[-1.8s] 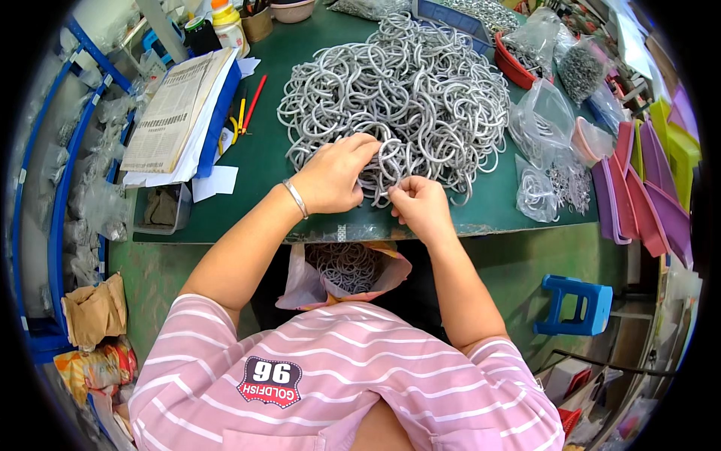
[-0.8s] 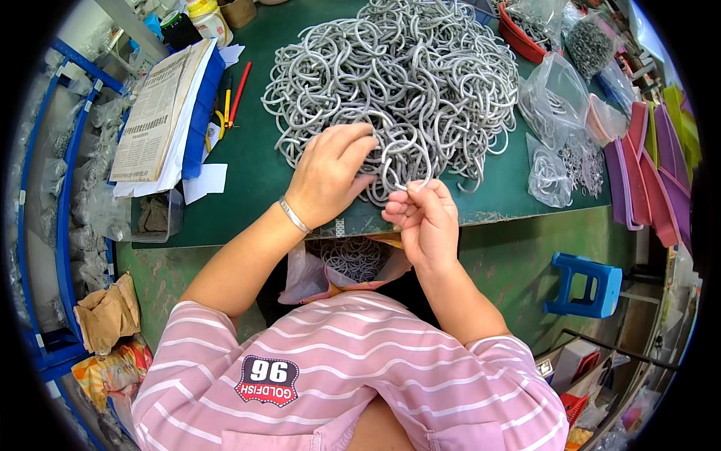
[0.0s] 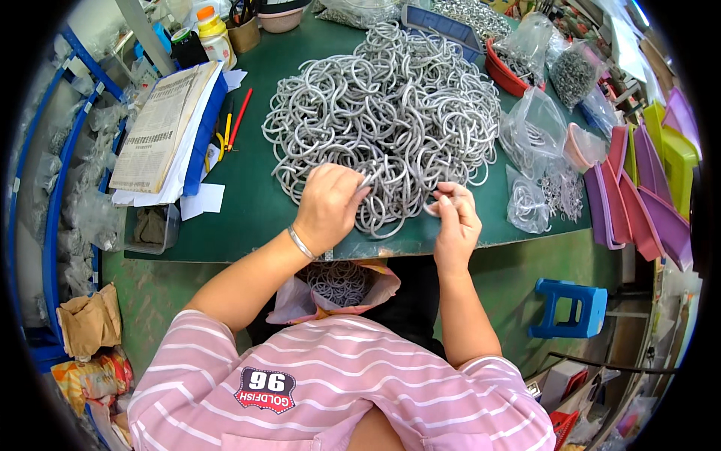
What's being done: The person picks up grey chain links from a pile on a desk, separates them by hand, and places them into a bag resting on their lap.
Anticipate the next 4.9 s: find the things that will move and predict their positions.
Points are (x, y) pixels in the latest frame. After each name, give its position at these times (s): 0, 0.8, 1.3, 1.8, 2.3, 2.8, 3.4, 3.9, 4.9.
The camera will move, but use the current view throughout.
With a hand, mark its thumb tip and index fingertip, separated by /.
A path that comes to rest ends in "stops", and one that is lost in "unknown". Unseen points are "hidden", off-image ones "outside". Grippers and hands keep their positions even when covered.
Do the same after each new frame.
bunch of grey chain links: (367, 180) (311, 213) (309, 209) (289, 207) (277, 208) (335, 226) (304, 171) (312, 176) (316, 262)
bunch of grey chain links: (434, 205) (464, 167) (453, 160) (428, 225) (418, 230) (436, 241) (385, 224) (415, 156) (368, 281)
left hand: (359, 184)/(357, 180) (309, 218)/(309, 205) (314, 206)/(309, 205) (301, 210)/(289, 202) (261, 202)/(272, 206) (352, 246)/(338, 213) (326, 172)/(323, 166) (333, 181)/(325, 176) (309, 272)/(314, 263)
right hand: (439, 197)/(439, 197) (464, 163)/(464, 152) (447, 156)/(450, 158) (409, 194)/(416, 193) (418, 203)/(416, 211) (448, 226)/(437, 233) (380, 201)/(377, 216) (394, 138)/(394, 156) (371, 278)/(368, 270)

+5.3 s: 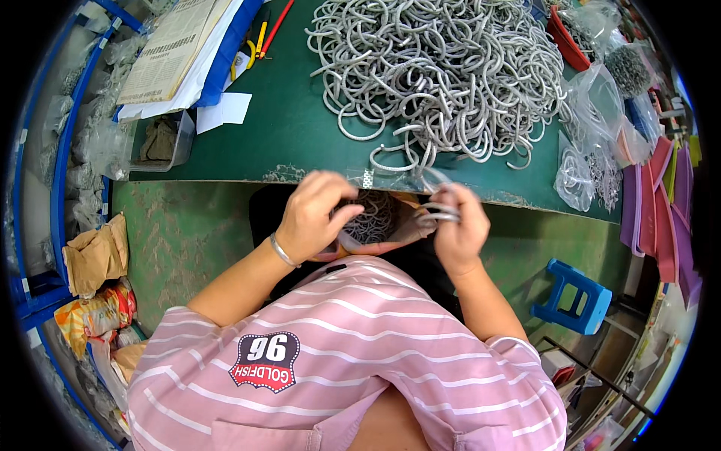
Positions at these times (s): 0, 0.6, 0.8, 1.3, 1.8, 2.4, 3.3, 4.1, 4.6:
bunch of grey chain links: (437, 205) (389, 227) hidden hidden hidden hidden hidden hidden hidden
bunch of grey chain links: hidden (379, 117) (369, 131) (388, 125) (389, 123) (388, 152) (370, 156) (415, 118) (395, 167)
bunch of grey chain links: hidden hidden hidden (481, 166) (473, 167) (456, 192) (452, 198) (506, 141) (481, 168)
left hand: (355, 213)/(350, 194) (394, 122)/(383, 126) (373, 138)/(369, 143) (387, 135)/(388, 124) (393, 140)/(392, 120) (381, 143)/(387, 120) (358, 159)/(362, 146) (418, 113)/(403, 110) (402, 144)/(394, 152)
right hand: (443, 198)/(444, 186) (396, 225)/(393, 204) (422, 183)/(431, 170) (493, 170)/(475, 180) (500, 160)/(486, 165) (462, 177)/(456, 195) (471, 193)/(474, 188) (514, 135)/(519, 129) (486, 162)/(490, 162)

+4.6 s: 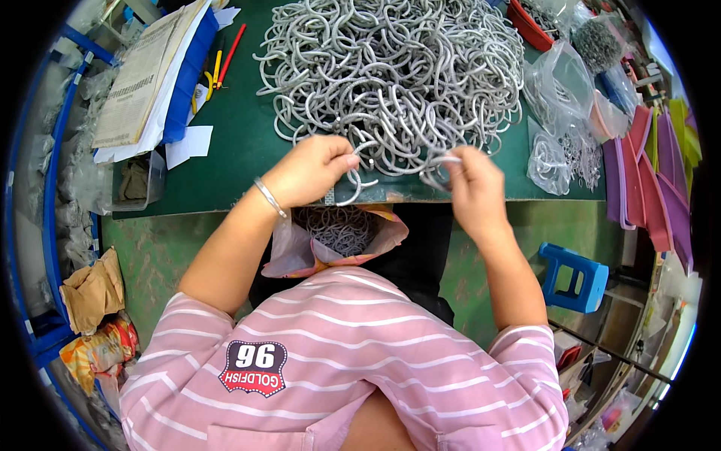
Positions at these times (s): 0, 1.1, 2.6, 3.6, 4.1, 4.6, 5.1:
bunch of grey chain links: (354, 180) (313, 179) (348, 137) (345, 135) (345, 147) (340, 140) (319, 189)
bunch of grey chain links: (440, 169) (420, 203) (408, 180) (391, 213) (409, 198) (400, 190) (392, 186)
left hand: (358, 157)/(352, 165) (315, 194)/(309, 146) (351, 144)/(339, 147) (340, 136)/(344, 136) (335, 140)/(335, 136) (328, 139)/(332, 136) (310, 182)/(304, 157)
right hand: (445, 162)/(449, 162) (424, 208)/(425, 202) (420, 187)/(419, 181) (393, 209)/(389, 198) (435, 169)/(423, 169) (413, 163)/(406, 162) (410, 169)/(407, 160)

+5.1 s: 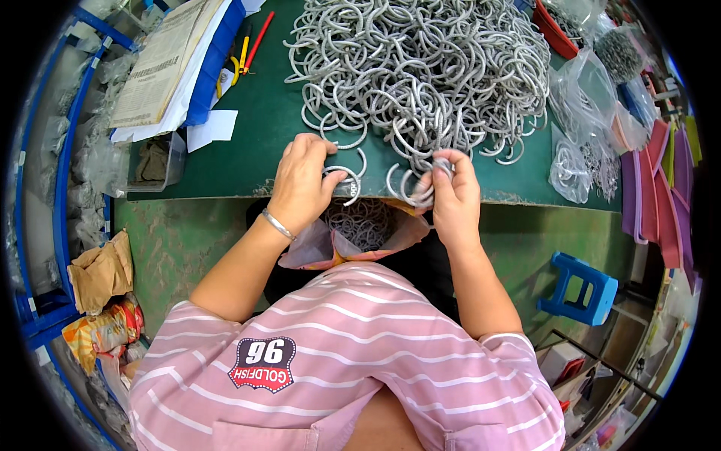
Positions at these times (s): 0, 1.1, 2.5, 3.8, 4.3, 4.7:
bunch of grey chain links: (344, 180) (355, 235) hidden hidden hidden hidden
bunch of grey chain links: hidden hidden hidden (475, 128) (458, 134) (471, 95)
left hand: (335, 173)/(330, 148) (345, 232)/(348, 221) (381, 64)/(379, 66) (422, 90)/(405, 94) (399, 141)/(366, 89) (394, 110)/(403, 78)
right hand: (437, 167)/(434, 157) (436, 127)/(447, 115) (427, 63)/(419, 59) (470, 128)/(481, 112) (456, 123)/(474, 110) (461, 98)/(457, 78)

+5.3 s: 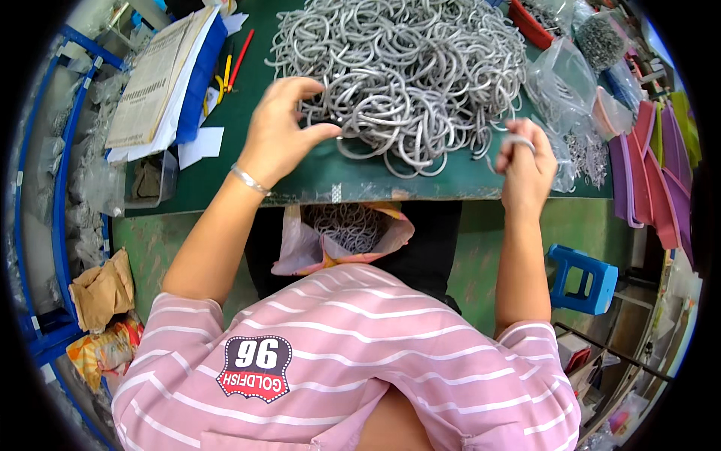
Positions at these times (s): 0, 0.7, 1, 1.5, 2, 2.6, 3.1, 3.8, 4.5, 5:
open grey chain link: (356, 147) (356, 147) (356, 147) (322, 187) hidden hidden hidden hidden hidden hidden
bunch of grey chain links: (513, 148) (410, 196) (417, 195) (429, 206) (434, 216) (426, 204) (425, 221) (439, 187) (447, 190) (466, 175)
tangled clump of grey chain links: hidden hidden hidden hidden hidden hidden hidden (399, 148) (396, 148) (420, 106)
left hand: (328, 127)/(315, 92) (305, 144)/(290, 142) (278, 110)/(262, 85) (313, 181)/(304, 178) (338, 259)/(338, 254) (386, 233)/(392, 222) (411, 209)/(417, 222) (369, 233)/(368, 220) (381, 156)/(374, 151) (390, 84)/(410, 105)
right hand: (512, 124)/(496, 123) (413, 197)/(413, 189) (429, 181)/(432, 175) (442, 189)/(444, 186) (438, 192)/(437, 185) (429, 183)/(430, 178) (426, 184)/(428, 174) (445, 180)/(441, 163) (455, 174)/(450, 165) (489, 159)/(489, 153)

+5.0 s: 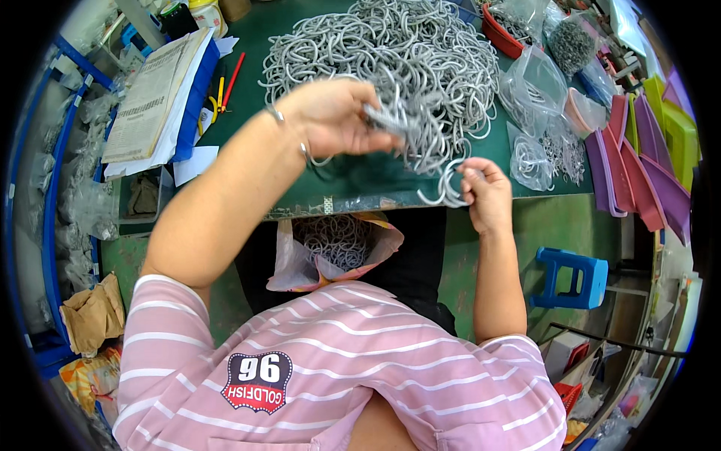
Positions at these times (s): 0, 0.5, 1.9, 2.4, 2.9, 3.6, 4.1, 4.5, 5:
bunch of grey chain links: (448, 185) (417, 190) (383, 230) hidden hidden hidden hidden hidden hidden
tangled clump of grey chain links: (403, 122) (392, 98) (375, 102) (371, 104) (372, 170) (370, 135) (368, 165) (373, 160) (373, 160)
bunch of grey chain links: hidden hidden hidden (395, 154) (439, 195) (496, 163) (507, 138) (398, 226) (331, 242)
left hand: (376, 103)/(394, 121) (360, 61)/(373, 90) (362, 87)/(367, 99) (357, 84)/(362, 96) (368, 174)/(366, 179) (350, 113)/(348, 133) (346, 165)/(336, 176) (383, 202)/(393, 190) (329, 239)/(327, 239)
right hand: (469, 168)/(469, 162) (447, 167)/(442, 160) (406, 244)/(404, 226) (388, 199)/(378, 184) (445, 180)/(454, 171) (488, 150)/(495, 145) (516, 122)/(508, 116) (400, 211)/(397, 188) (460, 155)/(465, 149)

